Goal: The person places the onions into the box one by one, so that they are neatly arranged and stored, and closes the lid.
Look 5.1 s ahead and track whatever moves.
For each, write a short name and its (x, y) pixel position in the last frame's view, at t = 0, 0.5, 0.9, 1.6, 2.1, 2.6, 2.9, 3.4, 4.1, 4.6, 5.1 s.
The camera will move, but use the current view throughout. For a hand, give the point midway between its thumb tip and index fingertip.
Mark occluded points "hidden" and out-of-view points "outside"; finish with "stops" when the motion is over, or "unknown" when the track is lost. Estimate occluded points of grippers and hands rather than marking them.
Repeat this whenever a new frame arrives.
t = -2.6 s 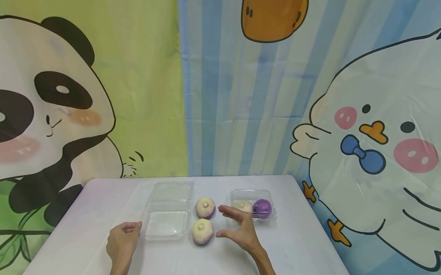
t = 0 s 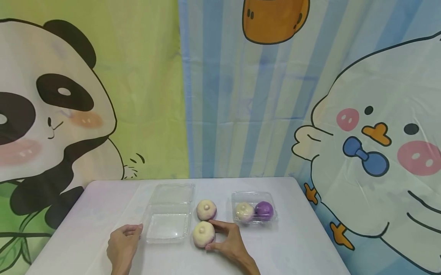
white and purple onion: (204, 235) (204, 234) (203, 234) (204, 231) (201, 232) (200, 230) (198, 229) (194, 226) (188, 222) (183, 223) (179, 222)
right hand: (205, 236) (205, 235) (205, 235) (205, 233) (203, 233) (202, 231) (199, 231) (196, 227) (190, 224) (185, 224) (181, 222)

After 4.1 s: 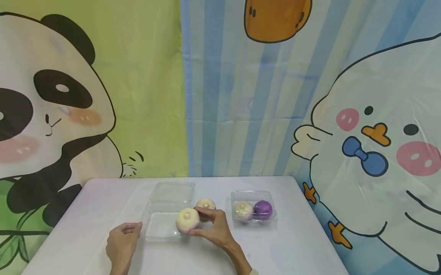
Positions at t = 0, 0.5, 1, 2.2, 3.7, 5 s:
white and purple onion: (187, 221) (182, 222) (179, 220) (170, 220) (163, 220) (159, 222)
right hand: (189, 222) (184, 223) (180, 221) (172, 220) (165, 219) (160, 222)

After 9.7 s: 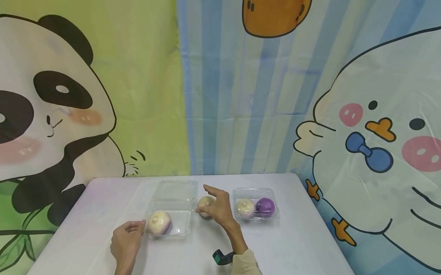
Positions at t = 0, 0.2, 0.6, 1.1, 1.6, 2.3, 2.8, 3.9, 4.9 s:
right hand: (198, 199) (200, 200) (202, 202) (204, 205) (205, 206) (207, 208) (205, 207) (203, 206) (202, 204)

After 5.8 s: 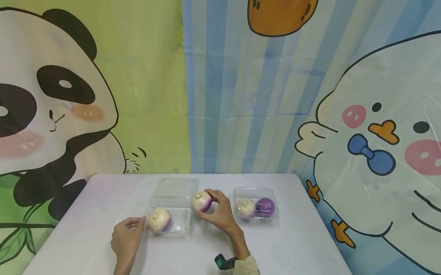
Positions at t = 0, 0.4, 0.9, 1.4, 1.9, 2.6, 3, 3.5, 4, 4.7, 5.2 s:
white and purple onion: (201, 202) (199, 202) (196, 203) (193, 203) (190, 205) (185, 208) (182, 211) (181, 213) (181, 215) (181, 218) (181, 219)
right hand: (198, 203) (196, 204) (192, 204) (190, 205) (186, 207) (181, 211) (179, 213) (178, 214) (177, 217) (177, 220) (176, 222)

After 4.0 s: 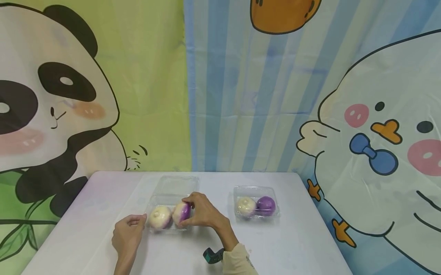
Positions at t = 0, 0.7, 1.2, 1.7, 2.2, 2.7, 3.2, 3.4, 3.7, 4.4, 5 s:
right hand: (178, 215) (178, 218) (177, 220) (176, 219) (177, 218) (178, 219) (178, 217) (179, 216) (178, 215) (185, 193) (197, 189)

